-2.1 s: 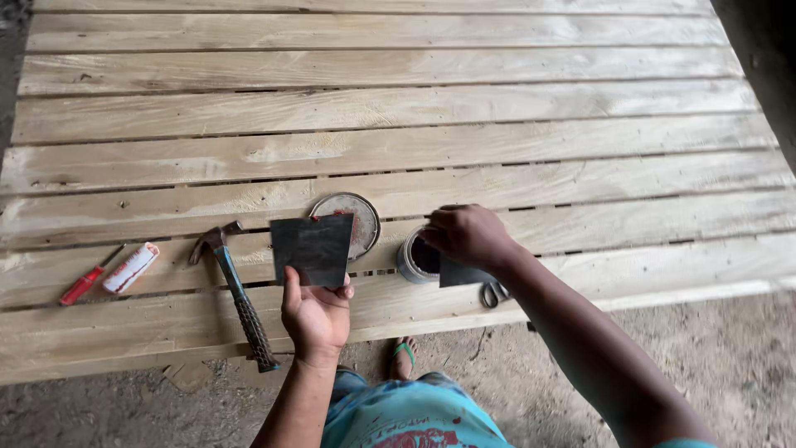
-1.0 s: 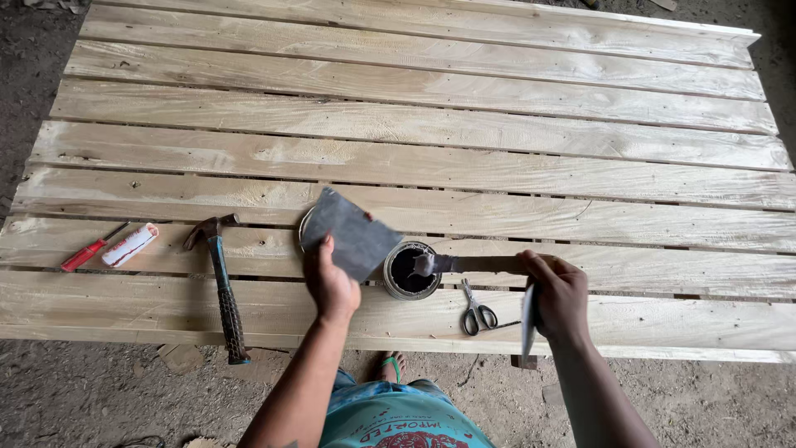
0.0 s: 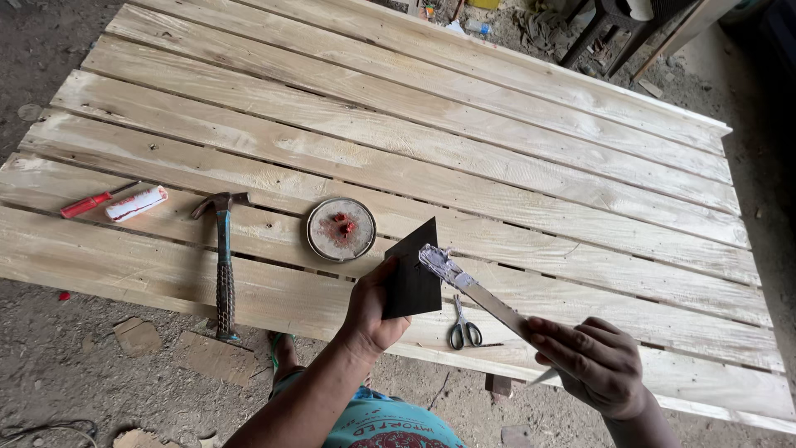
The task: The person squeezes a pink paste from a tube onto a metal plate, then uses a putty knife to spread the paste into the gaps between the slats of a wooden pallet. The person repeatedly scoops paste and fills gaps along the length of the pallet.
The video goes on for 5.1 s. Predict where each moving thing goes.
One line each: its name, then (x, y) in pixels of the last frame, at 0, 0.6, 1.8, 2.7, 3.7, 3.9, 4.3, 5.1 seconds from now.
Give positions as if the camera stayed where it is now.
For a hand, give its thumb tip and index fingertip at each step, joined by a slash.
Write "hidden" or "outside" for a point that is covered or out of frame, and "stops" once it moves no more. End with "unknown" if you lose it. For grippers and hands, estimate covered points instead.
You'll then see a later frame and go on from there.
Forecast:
square metal mixing plate: (413, 271) (356, 247) (409, 246) (347, 220) (231, 249) (226, 249) (230, 251) (256, 238)
flat metal putty scraper: (545, 376) (538, 376) (527, 400) (447, 358) (351, 233) (351, 228) (350, 233) (329, 237)
flat wooden stir stick: (485, 299) (478, 291) (520, 294) (429, 283) (420, 271) stops
left hand: (390, 259)/(407, 254) (326, 240)/(348, 226) (388, 228)/(405, 228) (325, 206)/(343, 201) (202, 244)/(220, 238) (199, 246)/(217, 241) (202, 245)/(222, 240) (236, 249)/(250, 248)
right hand: (534, 352)/(531, 335) (533, 318)/(529, 306) (585, 338)/(568, 324) (450, 301)/(461, 288) (354, 232)/(352, 233) (353, 231)/(354, 234) (352, 232)/(353, 234) (326, 227)/(327, 219)

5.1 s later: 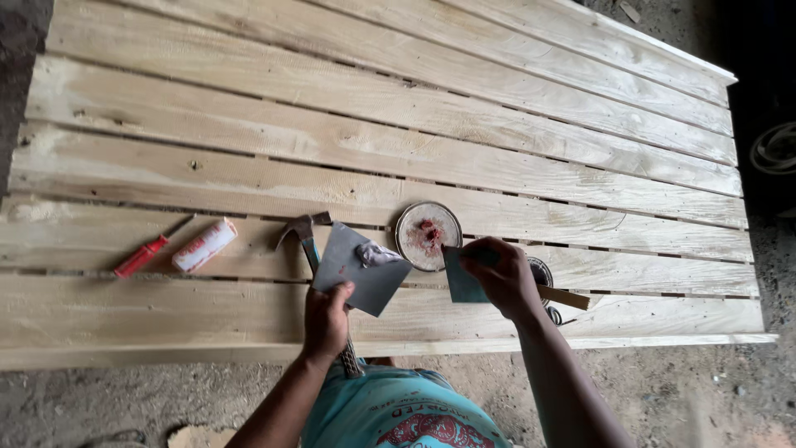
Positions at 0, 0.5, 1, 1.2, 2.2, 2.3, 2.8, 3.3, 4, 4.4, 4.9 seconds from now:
square metal mixing plate: (361, 269) (411, 265) (420, 257) (416, 267) (613, 355) (652, 368) (768, 437) (768, 395) outside outside outside
flat metal putty scraper: (466, 274) (459, 268) (490, 267) (499, 260) (767, 417) outside outside outside outside outside outside
left hand: (346, 286)/(353, 280) (402, 291)/(407, 276) (413, 291)/(414, 268) (416, 291)/(418, 269) (607, 383)/(609, 369) (645, 399)/(647, 388) outside (764, 404)/(752, 403) outside outside outside
right hand: (461, 263)/(458, 253) (466, 287)/(459, 269) (491, 290)/(490, 263) (501, 291)/(502, 265) (734, 443)/(770, 429) outside outside outside outside outside outside

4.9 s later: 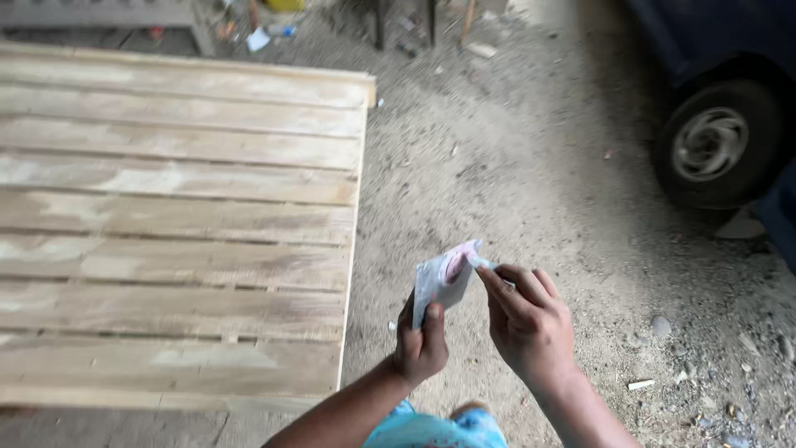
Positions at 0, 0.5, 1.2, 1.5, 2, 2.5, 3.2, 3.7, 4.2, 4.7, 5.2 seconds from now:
square metal mixing plate: (444, 279) (398, 238) (318, 225) (272, 237) (261, 293) (270, 341) (290, 273) (290, 271) (261, 361) (285, 375) outside
flat metal putty scraper: (483, 264) (428, 199) (341, 192) (296, 204) (264, 224) (257, 219) (247, 251) (273, 257) (300, 264) (284, 292) (313, 371)
left hand: (430, 311)/(442, 297) (397, 254)/(407, 255) (340, 250)/(319, 234) (288, 254)/(270, 236) (256, 326)/(247, 312) (284, 379)/(260, 381) (264, 304)/(250, 293) (253, 307)/(235, 298) (255, 401)/(240, 395) (252, 409)/(248, 401) outside
right hand: (486, 301)/(475, 282) (449, 217)/(432, 205) (361, 204)/(341, 199) (311, 212)/(287, 212) (290, 220)/(271, 223) (277, 223)/(257, 231) (268, 244)/(212, 271) (232, 227)/(191, 277) (304, 256)/(282, 271) (323, 266)/(326, 295) (313, 353)/(326, 373)

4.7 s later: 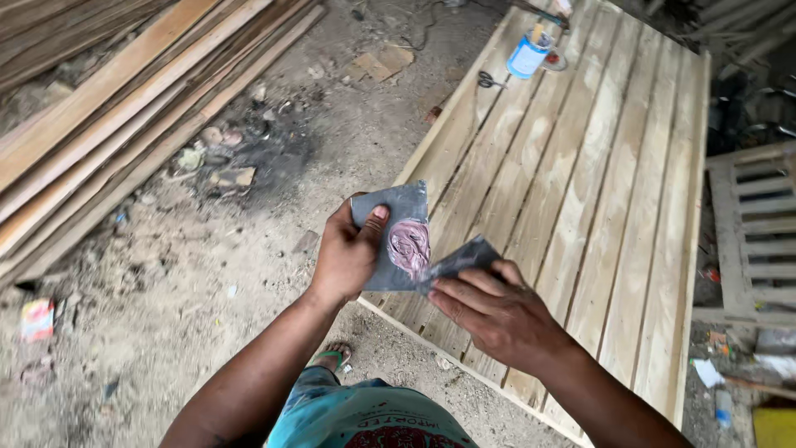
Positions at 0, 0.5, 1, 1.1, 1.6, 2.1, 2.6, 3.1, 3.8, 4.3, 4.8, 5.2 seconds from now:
square metal mixing plate: (393, 236) (250, 326) (236, 348) (244, 342) (243, 338) (278, 308) (323, 261) (321, 251) (287, 320) (298, 318) (310, 318) (354, 294)
flat metal putty scraper: (458, 264) (364, 269) (370, 265) (372, 269) (390, 283) (377, 292) (384, 271) (410, 305) (414, 303) (414, 316) (429, 313) (447, 297)
left hand: (386, 204)/(390, 205) (217, 320)/(228, 324) (203, 345)/(210, 345) (213, 336)/(220, 342) (217, 334)/(224, 335) (251, 317)/(260, 311) (295, 262)/(311, 252) (293, 240)/(308, 235) (260, 318)/(273, 314) (275, 319)/(287, 314) (287, 314)/(298, 312) (329, 289)/(344, 287)
right hand: (466, 308)/(439, 297) (379, 276)/(356, 279) (386, 285)/(366, 279) (378, 289)/(364, 282) (405, 309)/(385, 304) (386, 292)/(374, 287) (404, 285)/(387, 274) (436, 306)/(414, 312) (417, 322)/(402, 310) (427, 320)/(409, 318) (437, 328)/(424, 319) (455, 297)/(449, 279)

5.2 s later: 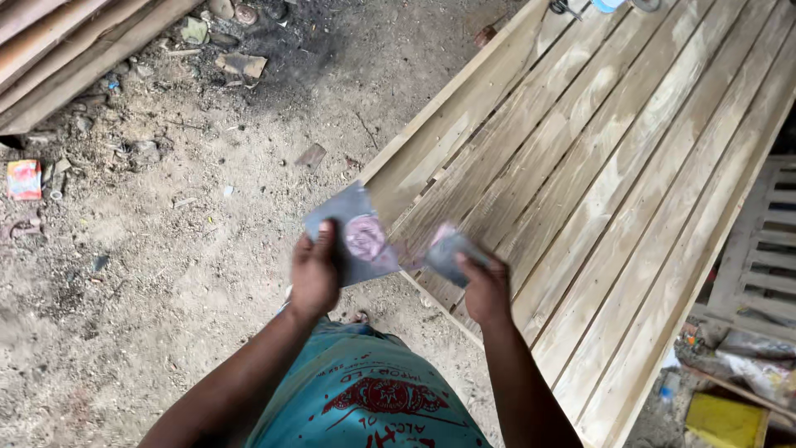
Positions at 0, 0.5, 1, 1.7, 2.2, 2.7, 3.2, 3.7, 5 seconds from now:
square metal mixing plate: (352, 234) (439, 219) (414, 206) (386, 217) (402, 214) (418, 223) (460, 194) (489, 209) (445, 238)
flat metal putty scraper: (453, 254) (517, 268) (450, 290) (423, 296) (456, 308) (451, 307) (496, 262) (479, 317) (488, 339)
left hand: (325, 223)/(343, 224) (425, 196)/(437, 202) (396, 188)/(408, 194) (364, 197)/(377, 201) (384, 201)/(394, 202) (401, 203)/(411, 208) (444, 173)/(453, 184) (480, 188)/(482, 201) (435, 218)/(441, 221)
right hand: (461, 256)/(459, 235) (512, 288)/(508, 274) (452, 298)/(442, 286) (431, 309)/(419, 288) (441, 326)/(439, 301) (450, 309)/(449, 290) (496, 278)/(494, 252) (496, 336)/(477, 319) (491, 352)/(484, 328)

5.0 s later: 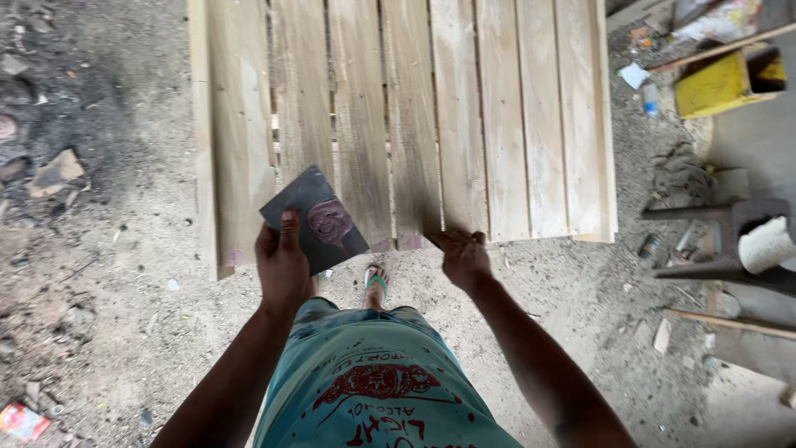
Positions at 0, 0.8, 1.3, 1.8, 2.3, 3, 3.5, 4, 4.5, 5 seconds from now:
square metal mixing plate: (313, 220) (311, 218) (345, 176) (389, 179) (346, 230) (385, 249) (399, 252) (436, 232) (450, 207) (471, 167)
flat metal putty scraper: (445, 240) (425, 250) (423, 227) (451, 260) (470, 244) (492, 237) (493, 245) (523, 244) (549, 229) (526, 240)
left hand: (285, 215)/(296, 208) (283, 212)/(300, 211) (307, 169)/(326, 175) (361, 163)/(376, 165) (322, 221)/(332, 226) (359, 242)/(365, 237) (375, 246)/(382, 239) (413, 230)/(421, 223) (441, 191)/(439, 208) (458, 155)/(460, 167)
right hand: (455, 248)/(436, 233) (423, 251)/(418, 234) (431, 248)/(408, 230) (471, 272)/(445, 264) (468, 250)/(451, 241) (500, 247)/(479, 236) (496, 252)/(476, 241) (528, 261)/(520, 245) (545, 261)/(532, 249) (533, 248)/(517, 239)

